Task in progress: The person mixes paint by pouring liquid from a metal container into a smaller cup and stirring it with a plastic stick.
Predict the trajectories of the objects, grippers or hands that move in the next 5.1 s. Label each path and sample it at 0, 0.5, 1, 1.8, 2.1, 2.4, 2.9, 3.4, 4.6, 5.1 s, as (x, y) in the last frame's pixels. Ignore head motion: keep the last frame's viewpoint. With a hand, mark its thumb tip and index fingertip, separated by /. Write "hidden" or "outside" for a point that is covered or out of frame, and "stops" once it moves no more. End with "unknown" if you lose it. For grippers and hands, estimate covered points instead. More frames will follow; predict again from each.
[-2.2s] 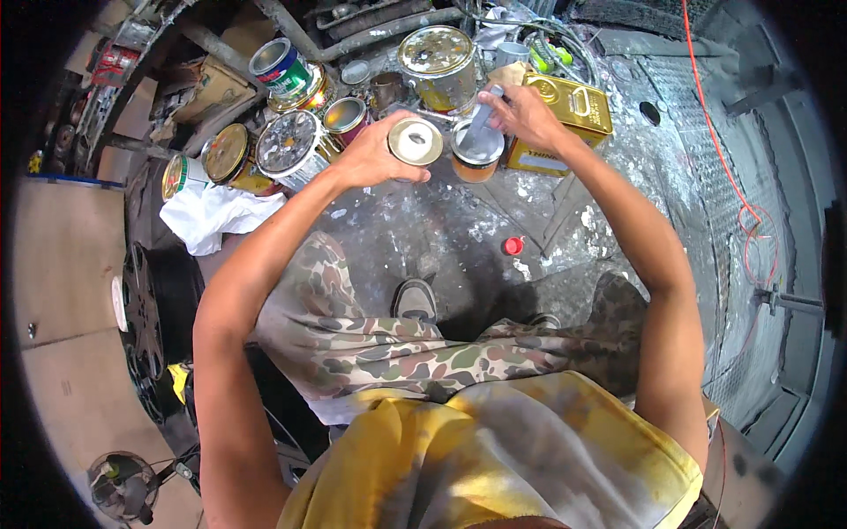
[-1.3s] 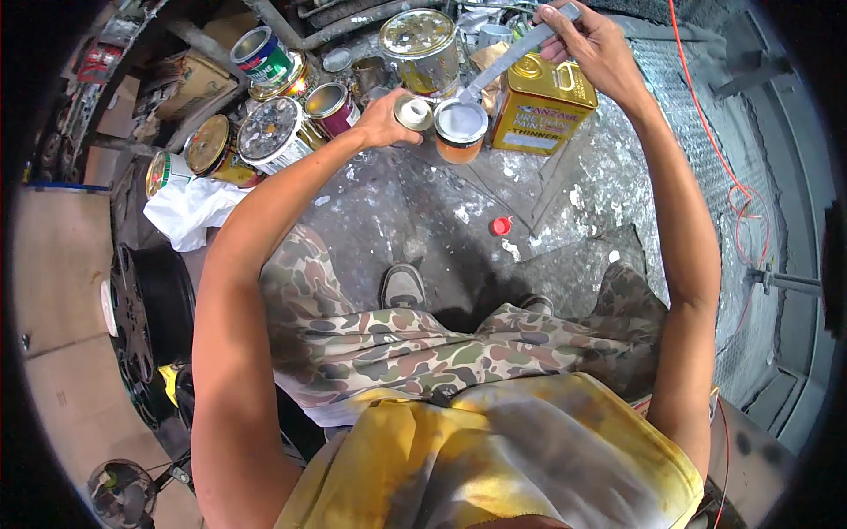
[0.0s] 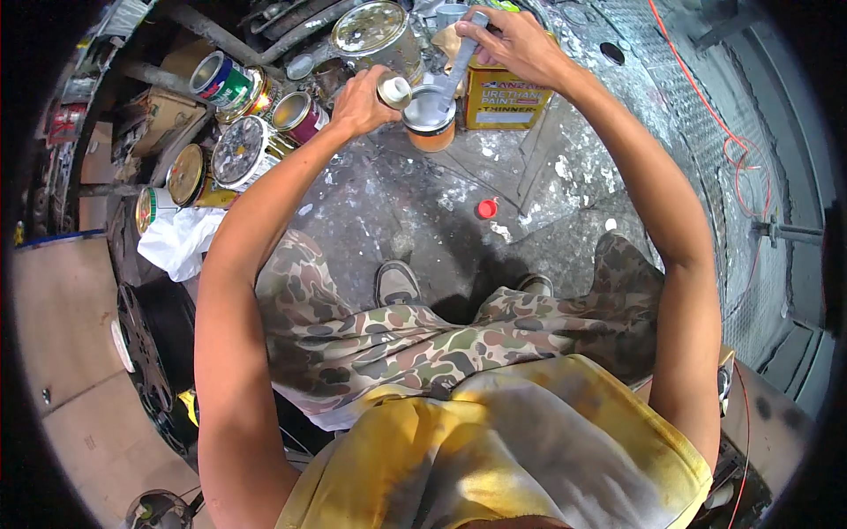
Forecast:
small metal can with white spout: (392, 91) (394, 92) (396, 93) (360, 115) (342, 142) (343, 157) (340, 154) (349, 127) stops
gray flat stirring stick: (462, 61) (462, 61) (463, 61) (427, 82) (430, 81) (423, 89) (428, 88) (431, 82) (397, 79) (420, 94)
left hand: (399, 114)/(390, 73) (398, 114)/(392, 73) (397, 114)/(393, 71) (378, 130)/(358, 104) (356, 157)/(340, 132) (346, 171)/(335, 140) (343, 165)/(328, 132) (333, 140)/(355, 111) (404, 60)/(397, 66) (432, 68)/(410, 74)
right hand: (462, 23)/(471, 38) (465, 27)/(476, 36) (464, 27)/(480, 36) (427, 69)/(418, 58) (427, 78)/(424, 66) (421, 89)/(411, 82) (431, 83)/(425, 76) (435, 78)/(426, 71) (416, 67)/(425, 59) (495, 221)/(473, 207)

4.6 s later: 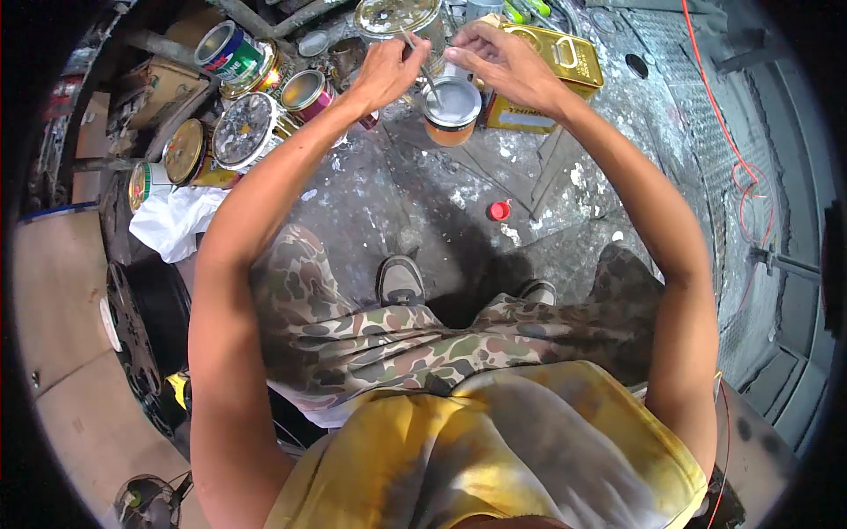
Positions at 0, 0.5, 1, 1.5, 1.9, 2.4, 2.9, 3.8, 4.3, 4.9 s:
gray flat stirring stick: (422, 67) (445, 86) (463, 76) (467, 77) (494, 66) (492, 70) (445, 68) (440, 71) (442, 68) (433, 70)
red plastic cap: (499, 210) (494, 210) (489, 209) (484, 209) (356, 115) (339, 102) (347, 99) stops
left hand: (433, 49)/(422, 53) (461, 61)/(435, 63) (469, 64)/(446, 73) (476, 64)/(451, 75) (494, 91)/(489, 91) (489, 80)/(471, 89) (464, 55)/(442, 68) (453, 53)/(447, 69) (454, 57)/(439, 69) (448, 57)/(433, 69)
right hand: (449, 59)/(457, 50) (504, 222)/(483, 205) (492, 209)/(473, 200) (498, 218)/(481, 204) (363, 124)/(364, 103) (358, 131)/(358, 107) (568, 198)/(561, 201) (617, 173)/(616, 173) (611, 170)/(610, 171) (609, 166)/(606, 166)

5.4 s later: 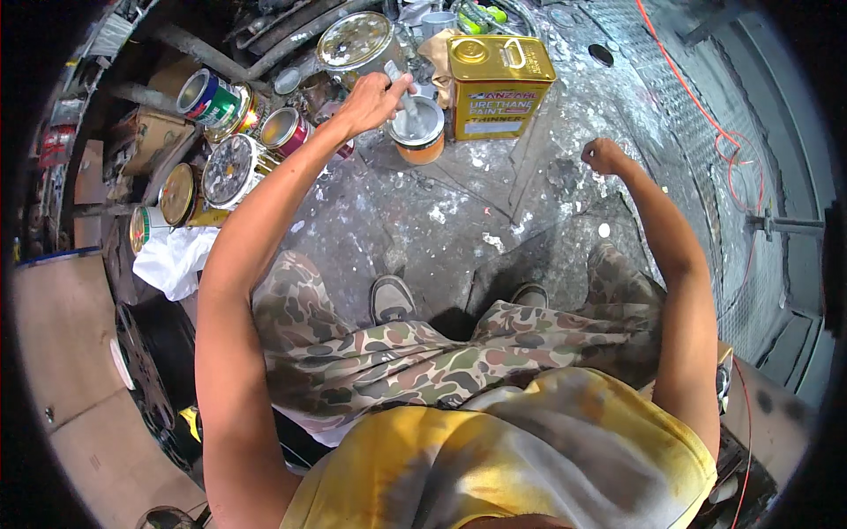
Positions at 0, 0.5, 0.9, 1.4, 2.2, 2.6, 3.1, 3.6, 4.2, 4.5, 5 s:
gray flat stirring stick: (402, 91) (404, 87) (402, 90) (384, 95) (392, 79) stops
gold rectangular thinner can: (499, 86) (499, 86) (499, 86) (499, 86) (492, 83) (493, 83) (492, 84) (489, 85) (512, 105) (517, 120) (501, 122)
left hand: (414, 77)/(407, 97) (410, 74)/(404, 87) (408, 73)/(403, 88) (406, 97)/(390, 102) (428, 153)/(394, 89) (426, 153)/(395, 92) (425, 149)/(397, 91) (423, 151)/(396, 92) (423, 157)/(401, 93) stops
right hand: (585, 157)/(585, 159) (580, 154)/(580, 154) (581, 155)/(581, 155) (580, 59)/(583, 55) (508, 78)/(501, 21) (525, 77)/(519, 24) (515, 85)/(486, 29) (521, 85)/(484, 32) (558, 108)/(509, 49) (563, 124)/(512, 68) (546, 124)/(481, 74)

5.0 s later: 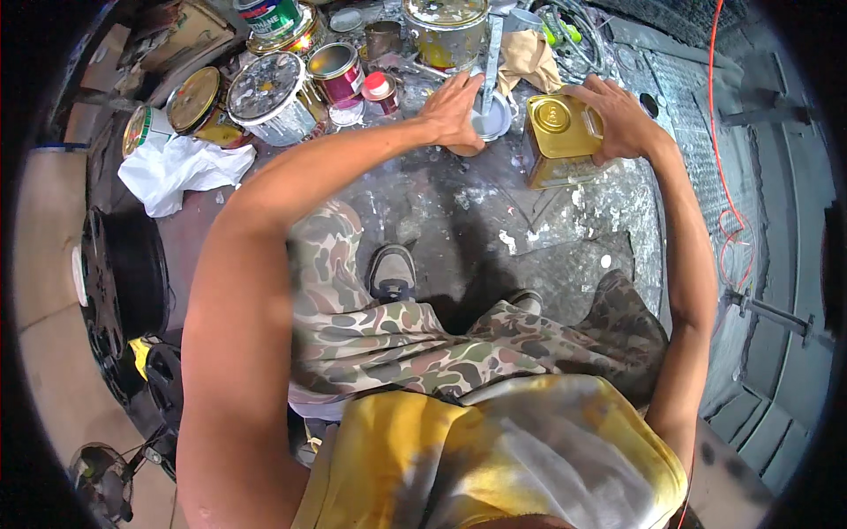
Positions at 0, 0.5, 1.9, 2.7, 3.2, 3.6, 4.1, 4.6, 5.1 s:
gray flat stirring stick: (492, 62) (492, 62) (409, 70) (402, 93) (398, 91) (402, 91) (411, 97) (415, 93) (407, 89)
gold rectangular thinner can: (564, 138) (547, 128) (534, 133) stops
orange paint mixing cup: (484, 120) (458, 118) (419, 132) stops
left hand: (479, 142)/(480, 74) (458, 141)/(449, 71) (428, 80)/(407, 61) (416, 83)/(418, 75) (410, 78)/(407, 74) (413, 80)/(408, 78) (419, 83)/(415, 90) (419, 82)/(419, 79) (416, 84)/(410, 79)
right hand: (604, 156)/(566, 89) (574, 138)/(519, 79) (556, 141)/(497, 90) stops

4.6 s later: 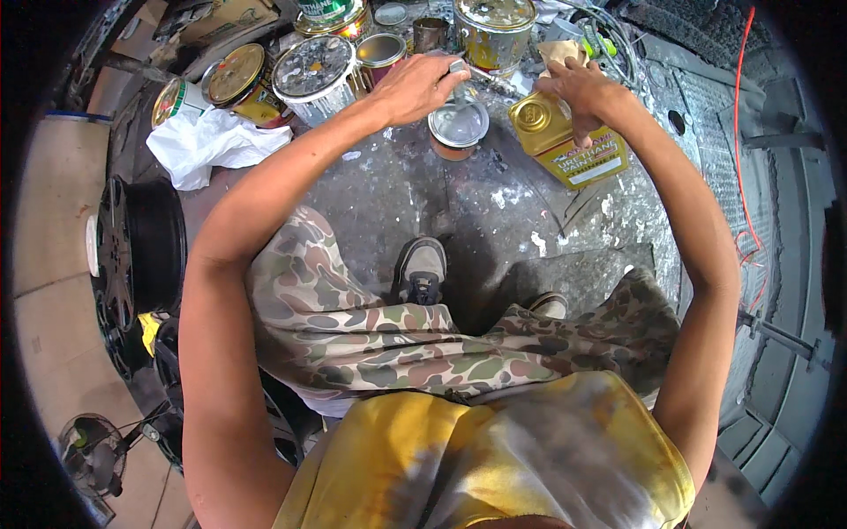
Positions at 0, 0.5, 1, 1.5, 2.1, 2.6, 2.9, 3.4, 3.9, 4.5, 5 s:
left hand: (465, 73)/(463, 72) (461, 77)/(453, 72) (463, 78)/(460, 79) (471, 78)/(472, 79) (465, 79)/(458, 77) (473, 84)/(472, 86) (461, 76)/(458, 82) (468, 76)/(467, 81) (467, 81)/(464, 79) (475, 78)/(473, 81) (478, 86)/(471, 82)

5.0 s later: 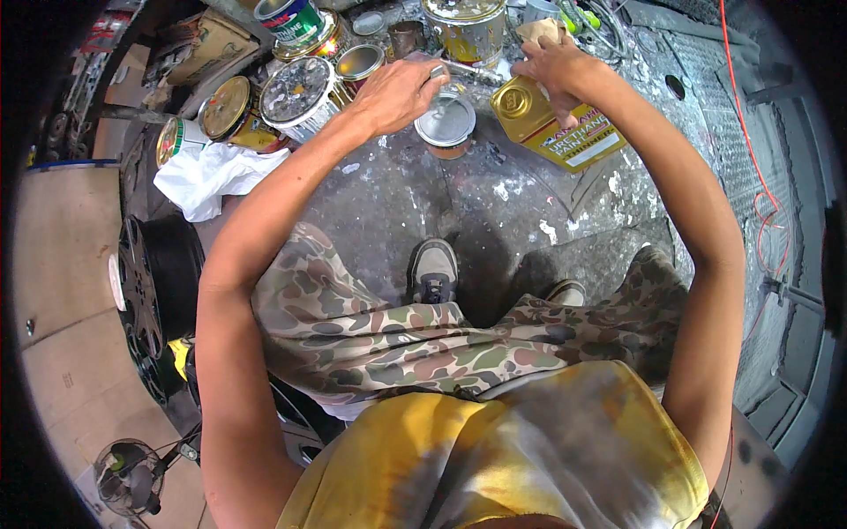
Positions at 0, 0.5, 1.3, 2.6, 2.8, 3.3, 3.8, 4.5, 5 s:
gray flat stirring stick: (438, 89) (430, 92) (436, 90) (439, 85) (428, 89) (436, 83) (437, 84) (442, 82) (397, 87)
left hand: (445, 80)/(441, 77) (439, 80)/(436, 80) (442, 79)/(442, 81) (443, 77)/(443, 77) (437, 80)/(433, 79) (438, 74)/(441, 81) (444, 79)/(439, 77) (442, 71)/(444, 78) (404, 74)/(353, 96)

